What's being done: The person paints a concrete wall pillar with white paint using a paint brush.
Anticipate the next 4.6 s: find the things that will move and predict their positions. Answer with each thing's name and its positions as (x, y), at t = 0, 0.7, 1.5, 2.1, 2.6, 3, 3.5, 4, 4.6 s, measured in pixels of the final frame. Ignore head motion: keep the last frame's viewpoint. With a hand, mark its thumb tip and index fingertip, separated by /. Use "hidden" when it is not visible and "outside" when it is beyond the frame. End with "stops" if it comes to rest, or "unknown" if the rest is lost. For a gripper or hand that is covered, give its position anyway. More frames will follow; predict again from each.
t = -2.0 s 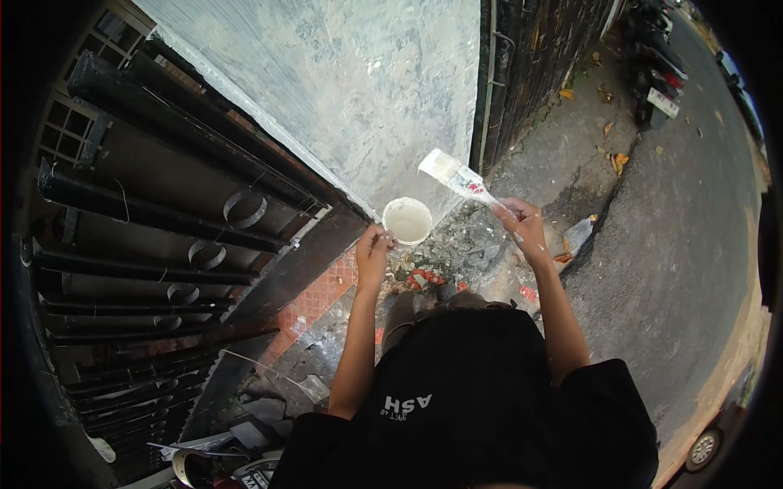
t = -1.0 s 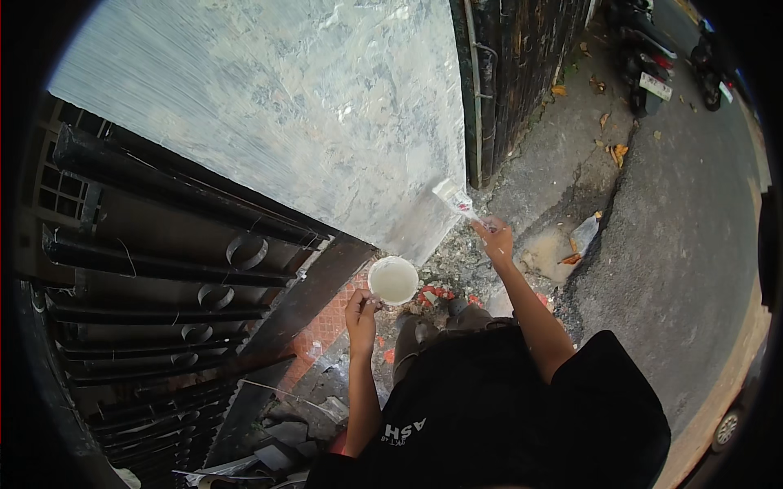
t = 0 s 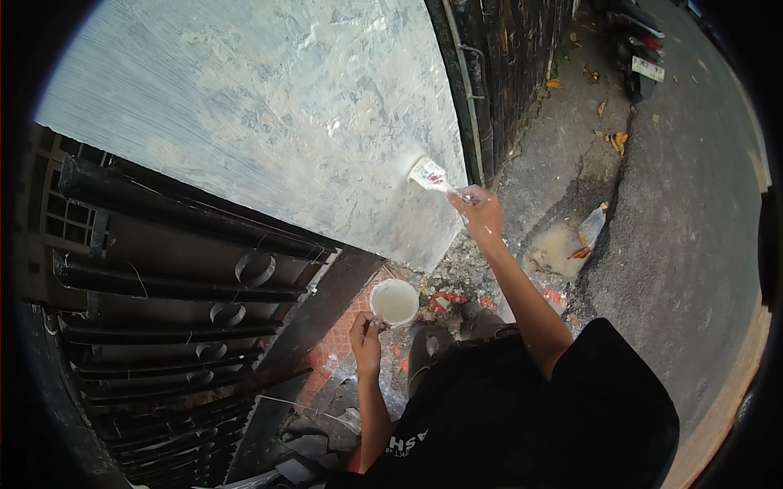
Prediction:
white paint brush: (433, 178) (458, 155) (478, 181) (411, 142) (442, 219) (436, 175) (461, 231) (472, 249) (455, 300)
small white paint cup: (394, 302) (396, 295) (398, 297) (389, 308) (387, 308) (384, 316) (376, 301) (404, 290) (444, 294)
left hand: (377, 321)/(379, 322) (379, 313)/(381, 315) (380, 315)/(381, 317) (373, 325)/(375, 328) (372, 328)/(374, 328) (370, 333)/(373, 335) (361, 323)/(362, 324) (388, 307)/(390, 308) (429, 305)/(429, 310)
right hand: (451, 198)/(461, 197) (473, 167)/(485, 166) (483, 187)/(496, 189) (439, 173)/(441, 172) (454, 230)/(466, 228) (460, 208)/(460, 209) (465, 239)/(478, 239) (507, 265)/(512, 264) (475, 302)/(484, 289)

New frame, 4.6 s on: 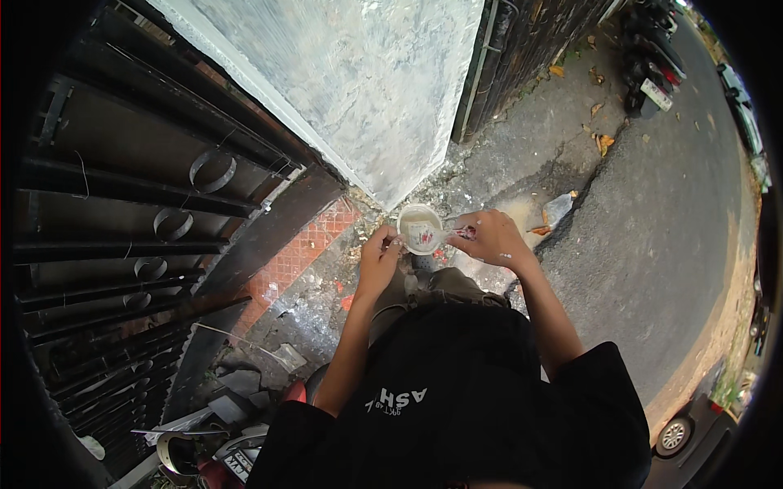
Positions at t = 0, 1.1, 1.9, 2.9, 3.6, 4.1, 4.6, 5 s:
white paint brush: (433, 236) (395, 184) (377, 201) (412, 234) (440, 221) (412, 213) (448, 203) (455, 189)
small white paint cup: (420, 229) (329, 272) (335, 255) (408, 231) (394, 215) (402, 210) (428, 196) (430, 191)
left hand: (401, 238)/(401, 242) (316, 289)/(320, 294) (320, 274)/(324, 276) (387, 241)/(385, 243) (373, 229)/(375, 231) (383, 221)/(383, 224) (413, 203)/(414, 204) (419, 196)/(420, 197)
right hand: (455, 242)/(465, 231) (401, 196)/(405, 200) (382, 204)/(387, 208) (428, 240)/(432, 224) (467, 237)/(475, 229) (429, 223)/(430, 210) (464, 222)/(468, 224) (465, 204)/(463, 207)

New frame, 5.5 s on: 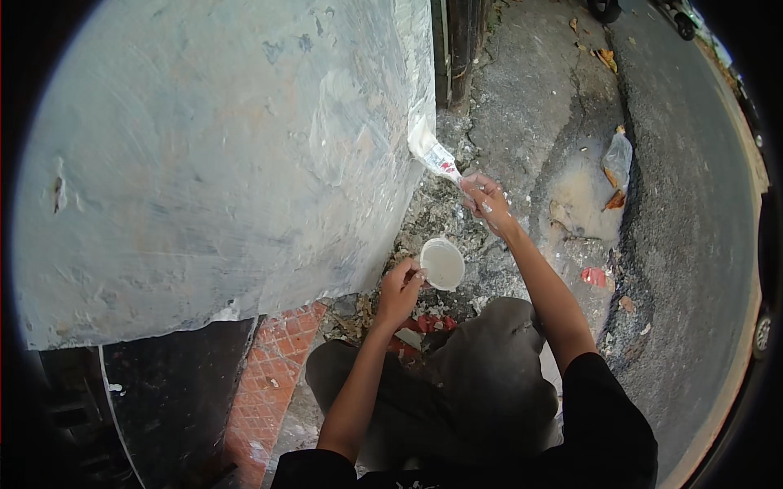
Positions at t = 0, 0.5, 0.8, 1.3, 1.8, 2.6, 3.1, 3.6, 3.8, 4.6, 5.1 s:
white paint brush: (439, 160) (442, 164) (464, 134) (448, 155) (454, 155) (444, 172) (438, 198) (439, 194) (456, 164) (447, 184) (445, 178)
right hand: (465, 184)/(464, 190) (463, 188)/(466, 198) (486, 163)/(484, 174) (469, 172)/(466, 189) (472, 175)/(466, 192) (460, 201)/(470, 197) (459, 222)/(470, 218) (471, 221)/(475, 212) (480, 205)/(489, 195) (462, 223)/(472, 228) (456, 218)/(470, 219)

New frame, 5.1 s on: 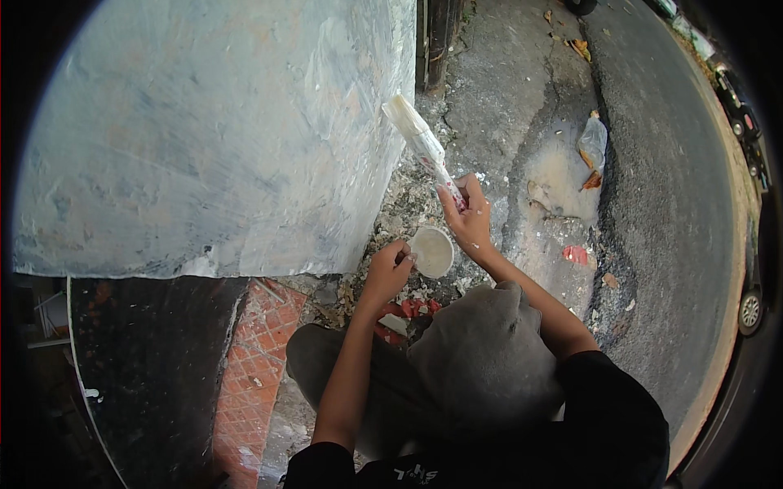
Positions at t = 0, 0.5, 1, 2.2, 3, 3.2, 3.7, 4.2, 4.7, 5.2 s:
white paint brush: (428, 150) (428, 132) (435, 152) (463, 193) (446, 220) (459, 200) (427, 170) (410, 153) (445, 84) (423, 171)
small white paint cup: (431, 252) (430, 251) (430, 256) (418, 235) (415, 222) (416, 219) (418, 226) (421, 233) (425, 237) (430, 243)
left hand: (413, 255)/(408, 260) (411, 255)/(407, 260) (410, 259)/(406, 262) (402, 243)/(401, 249) (396, 235)/(399, 238) (395, 234)/(398, 237) (396, 236)/(399, 241) (400, 242)/(402, 248) (404, 243)/(404, 250) (408, 249)/(407, 254)
right hand: (441, 190)/(455, 191) (450, 169)/(457, 179) (455, 179)/(448, 190) (497, 201)/(504, 206) (480, 220)/(489, 215) (493, 207)/(502, 222) (448, 183)/(449, 195) (435, 167)/(437, 186) (482, 113)/(481, 135) (446, 184)/(457, 195)

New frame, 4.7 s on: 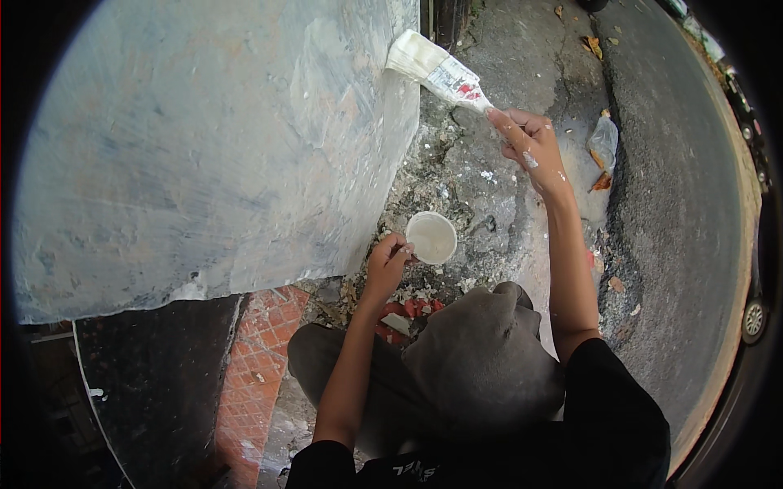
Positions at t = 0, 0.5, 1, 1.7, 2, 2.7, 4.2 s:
white paint brush: (454, 82) (430, 170) (413, 142) (420, 147) (428, 184) (431, 180) (399, 131)
small white paint cup: (431, 238) (435, 245) (440, 246) (443, 250) (440, 256) stops
left hand: (409, 244)/(409, 251) (413, 250)/(412, 255) (418, 251)/(416, 255) (422, 254)/(420, 259) (420, 258)/(417, 262) stops
right hand: (492, 114)/(491, 137) (453, 184)/(464, 195) (446, 164)/(447, 183) (452, 171)/(456, 193) (457, 201)/(469, 218) (458, 211)/(469, 203) (437, 164)/(443, 189)

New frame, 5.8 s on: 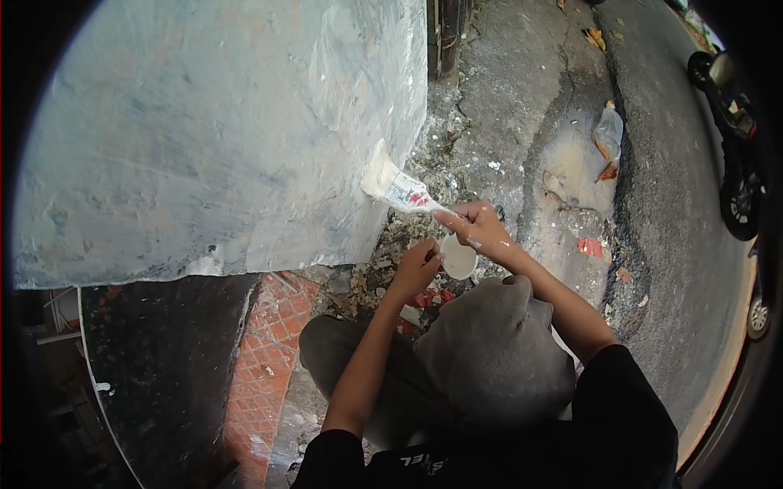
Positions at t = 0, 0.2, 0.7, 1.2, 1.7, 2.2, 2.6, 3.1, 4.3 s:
white paint brush: (409, 194) (421, 204) (425, 191) (415, 197) (447, 182) (441, 170) (435, 182) (470, 230) (453, 155)
small white paint cup: (458, 258) (466, 260) (464, 256) (452, 253) (452, 243) (448, 245) (444, 245) (435, 230) (428, 224)
left hand: (439, 255)/(434, 257) (449, 259)/(443, 262) (447, 258)/(441, 261) (436, 254)/(431, 257) (434, 245)/(430, 250) (430, 247)/(424, 253) (426, 249)/(421, 254) (418, 238)/(417, 244) (409, 235)/(411, 241)
right hand: (443, 207)/(460, 228) (451, 219)/(472, 230) (458, 212)/(472, 214) (444, 218)/(459, 226) (469, 210)/(483, 222) (459, 207)/(473, 220) (454, 216)/(462, 220) (498, 234)/(515, 221) (485, 179)/(503, 204)

